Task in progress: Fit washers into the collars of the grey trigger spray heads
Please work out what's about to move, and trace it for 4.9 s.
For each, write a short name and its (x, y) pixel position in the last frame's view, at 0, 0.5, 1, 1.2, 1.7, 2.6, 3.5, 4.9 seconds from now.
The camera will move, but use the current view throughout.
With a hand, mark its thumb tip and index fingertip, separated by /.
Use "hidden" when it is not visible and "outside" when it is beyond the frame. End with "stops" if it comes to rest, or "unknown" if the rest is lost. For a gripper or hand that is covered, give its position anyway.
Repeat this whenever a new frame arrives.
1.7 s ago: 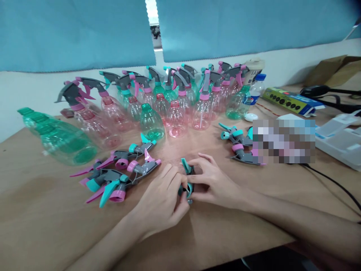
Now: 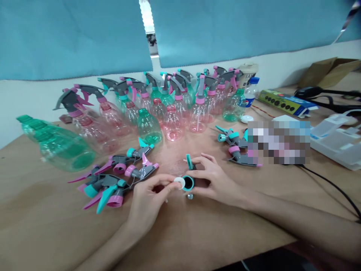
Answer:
white washer: (179, 182) (186, 188) (187, 185) (188, 185) (188, 187) (186, 188) hidden (187, 189)
left hand: (178, 183)/(177, 184) (181, 187)/(175, 188) (184, 206)/(192, 194) (186, 209)/(194, 194) (190, 213)/(191, 197) (188, 205)/(192, 196) (190, 203)/(191, 195) (185, 193)/(182, 183)
right hand: (187, 192)/(182, 179) (185, 200)/(180, 185) (187, 194)/(182, 182) stops

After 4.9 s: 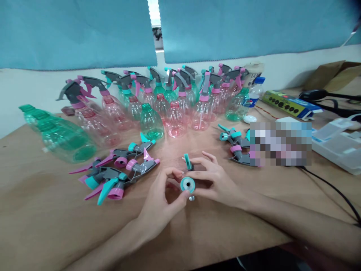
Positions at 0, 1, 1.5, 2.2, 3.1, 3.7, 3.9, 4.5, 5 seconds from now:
grey spray head with teal collar: (189, 176) (184, 186) (187, 179) (187, 181) (208, 172) (259, 140) (259, 143) (250, 149) (243, 154)
grey spray head with pink collar: (143, 166) (143, 166) (143, 166) (143, 166) (143, 166) (143, 166) (143, 166) (146, 166) (177, 180)
white washer: (188, 185) (186, 186) (185, 187) (184, 188) (203, 176) hidden hidden hidden hidden
left hand: (185, 189)/(182, 179) (183, 195)/(186, 191) (186, 187)/(190, 182) (183, 189)/(188, 181) (178, 180)/(178, 175) (178, 174)/(178, 174) (176, 175)/(177, 173) (146, 183)/(151, 177) (170, 191)/(168, 183)
right hand: (188, 192)/(183, 181) (186, 196)/(180, 191) (184, 197)/(179, 183) (183, 199)/(179, 183) (203, 184)/(201, 171) (249, 145)/(249, 135) (251, 147)/(248, 139) (231, 156)/(232, 144) (176, 183)/(175, 174)

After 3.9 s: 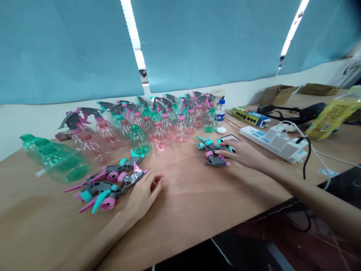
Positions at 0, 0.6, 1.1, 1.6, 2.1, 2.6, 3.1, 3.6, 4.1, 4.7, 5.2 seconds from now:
grey spray head with teal collar: (225, 148) (220, 154) (216, 159) stops
grey spray head with pink collar: (134, 178) (137, 177) (163, 187) (177, 181) (176, 177) (174, 184) (174, 183) (173, 185) (171, 189) stops
white washer: hidden hidden hidden hidden (175, 176) (173, 185) (173, 184) (173, 187) (172, 192) (171, 188) (170, 189)
left hand: (161, 181)/(163, 180) (136, 189)/(140, 185) (157, 195)/(156, 190) (171, 187)/(172, 189) (160, 184)/(163, 184) (166, 192)/(168, 187) (169, 200)/(173, 184) (171, 202)/(175, 187) (171, 201)/(173, 191) (170, 195)/(171, 186) (168, 194)/(172, 190)
right hand: (218, 152)/(218, 146) (203, 160)/(205, 152) (161, 186)/(161, 180) (171, 190)/(171, 183) (175, 183)/(172, 176) (173, 192)/(170, 183) (170, 193)/(172, 182) (170, 194)/(169, 186) (172, 196)/(166, 188) (171, 193)/(167, 186) (170, 193)/(168, 187)

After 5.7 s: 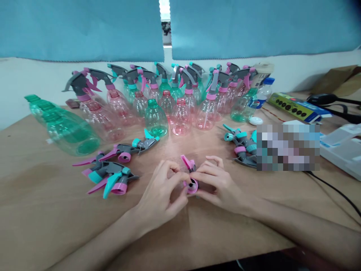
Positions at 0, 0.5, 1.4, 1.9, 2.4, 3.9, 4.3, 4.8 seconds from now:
grey spray head with pink collar: (192, 181) (192, 180) (197, 171) (197, 171) (195, 177) (194, 183) stops
white washer: (192, 187) (193, 185) (175, 169) (176, 170) (186, 185) (193, 188) stops
left hand: (184, 188)/(190, 185) (187, 186)/(193, 187) (179, 168)/(174, 174) (176, 168)/(180, 170) (185, 179)/(191, 179) (193, 220)/(195, 198) (194, 226)/(196, 197) (193, 207)/(190, 189)
right hand: (192, 190)/(188, 181) (191, 191)/(187, 181) (192, 181)/(191, 171) (192, 179)/(192, 170) (190, 189)/(187, 176) (188, 201)/(187, 183) stops

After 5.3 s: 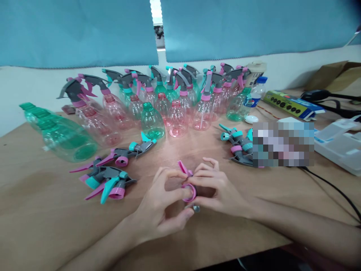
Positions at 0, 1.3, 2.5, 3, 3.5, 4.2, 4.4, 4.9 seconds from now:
grey spray head with pink collar: (190, 187) (204, 159) (222, 142) stops
grey spray head with pink collar: (114, 190) (114, 190) (110, 202) (124, 209) (154, 190) (190, 166) (192, 166) (196, 164)
grey spray head with teal trigger: (113, 174) (113, 174) (107, 181) (113, 184) (108, 190) (106, 183) stops
white washer: hidden hidden hidden (130, 211) (157, 192) (190, 168) (193, 168) (195, 167)
left hand: (187, 207)/(193, 198) (181, 192)/(187, 189) (104, 206)/(110, 193) (94, 206)/(103, 201) (102, 204)/(113, 199) (186, 172)/(187, 165) (184, 172)/(184, 166) (183, 177)/(194, 171)
right hand: (187, 202)/(185, 191) (200, 169)/(199, 161) (117, 207)/(110, 200) (126, 228)/(119, 215) unknown

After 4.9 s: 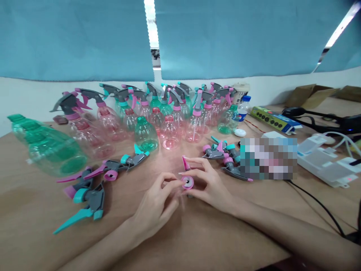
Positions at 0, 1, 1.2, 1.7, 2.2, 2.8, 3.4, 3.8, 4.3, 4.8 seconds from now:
grey spray head with pink collar: (188, 179) (186, 181) (185, 181) (187, 184) (185, 187) (187, 180) (188, 180) (188, 181) (190, 177) (189, 178)
white washer: (187, 182) (185, 187) (185, 187) (184, 191) (183, 189) (181, 187) (168, 172) (166, 173) (171, 176) (171, 176)
left hand: (175, 193)/(186, 186) (185, 196)/(187, 186) (187, 202)/(187, 187) (177, 191)/(184, 191) (179, 196)/(183, 195) (175, 190)/(179, 191) (166, 174)/(166, 177) (167, 175)/(162, 172) (169, 178)/(171, 178) (168, 177)/(171, 177)
right hand: (184, 191)/(181, 176) (184, 195)/(177, 180) (183, 196)/(177, 182) (181, 203)/(178, 186) (180, 204)/(174, 188) (181, 197)/(178, 183) (180, 201)/(178, 182) (181, 200)/(179, 182) (184, 193)/(182, 177) (184, 196)/(184, 179)

